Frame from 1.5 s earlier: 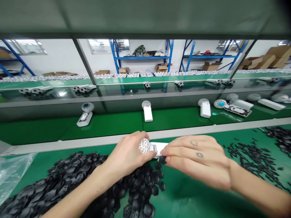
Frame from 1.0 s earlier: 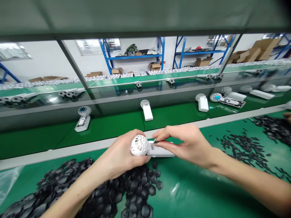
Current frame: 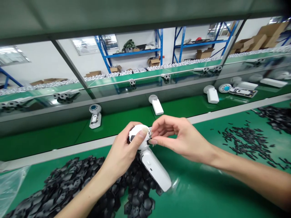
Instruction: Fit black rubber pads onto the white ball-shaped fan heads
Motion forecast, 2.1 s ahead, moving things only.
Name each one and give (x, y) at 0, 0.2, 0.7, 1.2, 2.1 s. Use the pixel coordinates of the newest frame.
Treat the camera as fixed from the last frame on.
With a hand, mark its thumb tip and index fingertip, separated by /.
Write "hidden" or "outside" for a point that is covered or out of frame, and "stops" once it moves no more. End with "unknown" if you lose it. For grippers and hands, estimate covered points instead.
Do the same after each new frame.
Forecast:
left hand: (147, 127)/(144, 132) (148, 127)/(144, 134) (155, 135)/(146, 140) (154, 136)/(147, 139) (145, 127)/(144, 129)
right hand: (148, 143)/(151, 137) (147, 146)/(152, 143) (149, 150)/(160, 148) (145, 154)/(153, 136) (149, 139)/(144, 136)

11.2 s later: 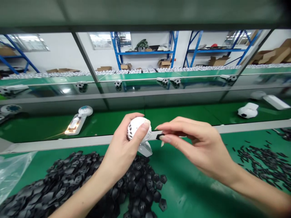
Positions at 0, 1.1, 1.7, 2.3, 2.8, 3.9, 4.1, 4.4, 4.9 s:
white ball-headed fan with open handle: (140, 134) (138, 137) (137, 136) (136, 135) (139, 133) (158, 172) (158, 173) (158, 175) (154, 178)
black pentagonal rubber pad: (160, 137) hidden hidden (142, 138) (146, 133) (150, 137) (152, 138) (152, 140) (155, 142)
black pentagonal rubber pad: (163, 179) (163, 179) (163, 179) (165, 179) hidden (156, 155) stops
left hand: (149, 120)/(144, 120) (153, 138)/(143, 124) (150, 134)/(142, 123) (152, 132)/(141, 122) (154, 136)/(141, 119) (164, 137)/(155, 139) (164, 140)/(155, 140) (166, 139)/(155, 141) (172, 143)/(158, 143)
right hand: (163, 134)/(156, 134) (165, 136)/(161, 133) (163, 147)/(159, 151) (172, 179)/(172, 179) (177, 174)/(171, 184) (157, 154)/(157, 162) (156, 158)/(160, 165) (152, 159)/(163, 161) (147, 164)/(166, 160)

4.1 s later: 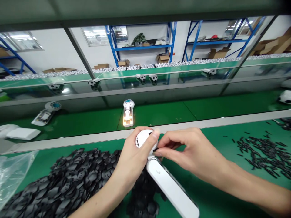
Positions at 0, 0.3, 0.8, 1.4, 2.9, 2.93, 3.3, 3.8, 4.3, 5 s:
white ball-headed fan with open handle: (158, 166) (158, 167) (154, 170) (152, 168) (123, 122) (124, 122) (124, 121) (124, 122) (120, 124) (144, 129)
left hand: (163, 134)/(154, 135) (165, 132)/(155, 135) (170, 136)/(157, 137) (157, 120)/(159, 134) (139, 112)/(127, 108) (139, 113)/(128, 108) (139, 113)/(128, 108) (136, 112)/(129, 108) (125, 104)/(120, 122) (141, 119)/(147, 117)
right hand: (155, 151)/(160, 158) (151, 153)/(162, 154) (146, 158)/(165, 153) (146, 147)/(140, 126) (165, 170)/(167, 174) (167, 169)/(168, 176) (165, 171)/(169, 176) (169, 166)/(169, 175) (165, 163)/(164, 171) (157, 141)/(161, 131)

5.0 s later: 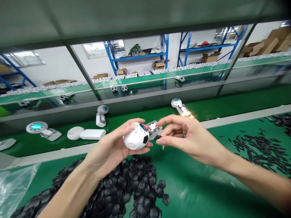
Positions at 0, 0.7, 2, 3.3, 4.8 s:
white ball-headed fan with open handle: (142, 134) (145, 132) (147, 138) (137, 127) (150, 143)
black pentagonal rubber pad: (158, 138) (156, 149) (153, 154) hidden hidden
left hand: (139, 125)/(145, 123) (149, 132)/(153, 127) (166, 155)/(157, 135) (151, 131)/(141, 123) (141, 128)/(145, 135)
right hand: (155, 145)/(157, 135) (163, 149)/(161, 155) (158, 152)/(154, 160) (173, 186)/(173, 190) (173, 167)/(166, 173)

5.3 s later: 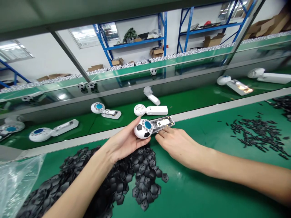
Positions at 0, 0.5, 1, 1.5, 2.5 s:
white ball-headed fan with open handle: (151, 127) (153, 127) (154, 124) (145, 119) (138, 114)
black pentagonal rubber pad: hidden hidden hidden (153, 124) (149, 135)
left hand: (142, 117)/(148, 121) (163, 133)/(156, 124) (166, 134)/(156, 121) (144, 115)/(144, 117) (139, 127)/(145, 123)
right hand: (171, 139)/(163, 143) (163, 140)/(158, 143) (166, 140)/(163, 145) (158, 121)/(155, 120) (144, 142)/(154, 138)

